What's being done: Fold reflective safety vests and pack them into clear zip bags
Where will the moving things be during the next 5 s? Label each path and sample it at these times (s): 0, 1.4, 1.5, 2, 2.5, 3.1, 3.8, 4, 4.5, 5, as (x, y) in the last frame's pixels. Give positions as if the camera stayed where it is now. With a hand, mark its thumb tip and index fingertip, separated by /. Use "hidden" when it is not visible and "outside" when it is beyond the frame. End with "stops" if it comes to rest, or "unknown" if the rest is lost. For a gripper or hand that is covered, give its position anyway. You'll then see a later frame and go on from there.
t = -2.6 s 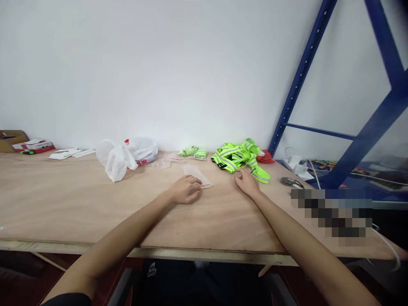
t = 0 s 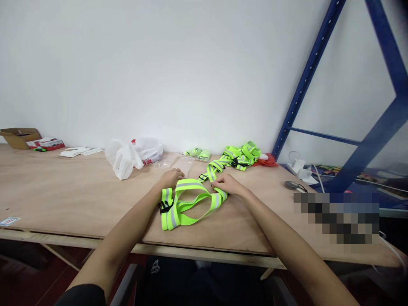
clear zip bag: (184, 166) (168, 159) stops
neon green reflective strap vest: (193, 197) (186, 202) (186, 202) (192, 195) (202, 188) (208, 179) (209, 186) (210, 181) (215, 173) (212, 174)
left hand: (184, 180)/(185, 180) (179, 191)/(179, 192) (181, 195)/(181, 195) (176, 175)/(171, 178) (181, 175)/(176, 173) (176, 184)/(180, 177) (172, 175)/(175, 165) (173, 178)/(180, 167) (181, 180)/(180, 179) (163, 159)/(159, 166)
right hand: (212, 184)/(216, 192) (211, 182)/(206, 172) (210, 183)/(205, 174) (219, 179)/(219, 175) (219, 169)/(217, 168) (213, 195)/(199, 192) (226, 200)/(224, 199) (227, 184)/(226, 181) (244, 161)/(242, 158) unknown

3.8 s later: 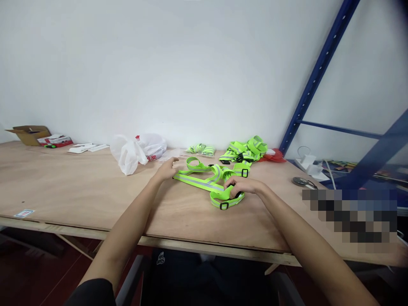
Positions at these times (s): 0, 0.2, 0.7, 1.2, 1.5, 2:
neon green reflective strap vest: (214, 182) (215, 177) (220, 168) (217, 170) (219, 172) (216, 179)
left hand: (176, 170)/(179, 161) (177, 174)/(184, 163) (184, 175)/(184, 174) (167, 154)/(163, 162) (159, 145)/(157, 156) (161, 150)/(160, 152)
right hand: (231, 196)/(229, 195) (232, 179)/(231, 177) (250, 157)/(248, 153) unknown

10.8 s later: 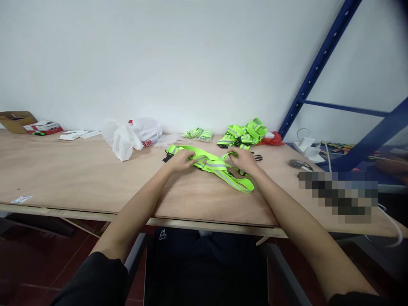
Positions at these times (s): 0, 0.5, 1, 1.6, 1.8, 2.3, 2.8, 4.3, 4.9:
neon green reflective strap vest: (214, 166) (213, 157) (210, 149) (206, 164) (209, 165) (211, 168) (213, 161) (211, 152) (216, 154)
left hand: (198, 159)/(191, 161) (172, 134)/(169, 140) (161, 128)/(157, 135) (187, 142)/(180, 151) (193, 149)/(186, 154) (207, 160)/(202, 163) (200, 154)/(195, 156) (165, 131)/(156, 111) (162, 136)/(166, 123)
right hand: (231, 155)/(226, 153) (260, 139)/(260, 135) (273, 140)/(275, 139) (227, 150)/(224, 151) (209, 165)/(207, 163) (202, 175)/(205, 177) (231, 151)/(229, 152) unknown

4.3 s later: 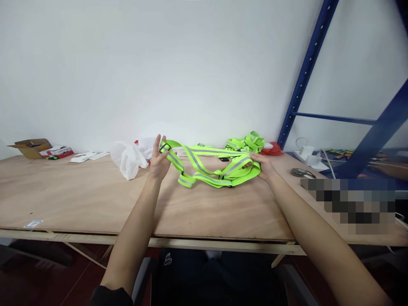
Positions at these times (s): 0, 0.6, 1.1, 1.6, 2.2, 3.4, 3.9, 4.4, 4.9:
neon green reflective strap vest: (214, 167) (218, 169) (222, 167) (227, 165) (227, 164) (224, 166) stops
left hand: (170, 151)/(161, 134) (167, 155)/(170, 143) (167, 156)/(172, 152) (179, 164)/(177, 156) (172, 164)/(171, 156) (171, 152)/(176, 156) (172, 155)/(173, 159) (166, 152)/(169, 156) (166, 155)/(166, 164)

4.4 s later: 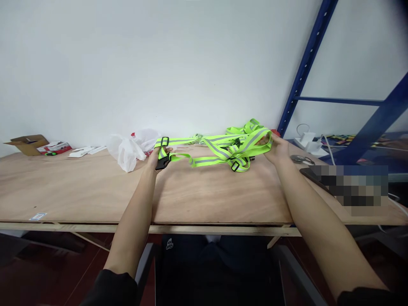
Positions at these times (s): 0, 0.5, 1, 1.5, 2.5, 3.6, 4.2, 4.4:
neon green reflective strap vest: (220, 151) (221, 154) (224, 153) (214, 158) (206, 157) (204, 157) (202, 161) (202, 161)
left hand: (163, 143)/(167, 148) (163, 146)/(163, 155) (160, 144)/(162, 152) (160, 144)/(169, 149) (158, 141)/(167, 147) (148, 145)/(156, 145) (148, 144)/(154, 147) (149, 144)/(153, 148)
right hand: (270, 132)/(269, 135) (272, 130)/(273, 133) (273, 129)/(274, 133) (251, 143)/(258, 143) (213, 171)/(208, 163) (222, 161)/(231, 164) (227, 161)/(230, 163) (228, 164)/(230, 166)

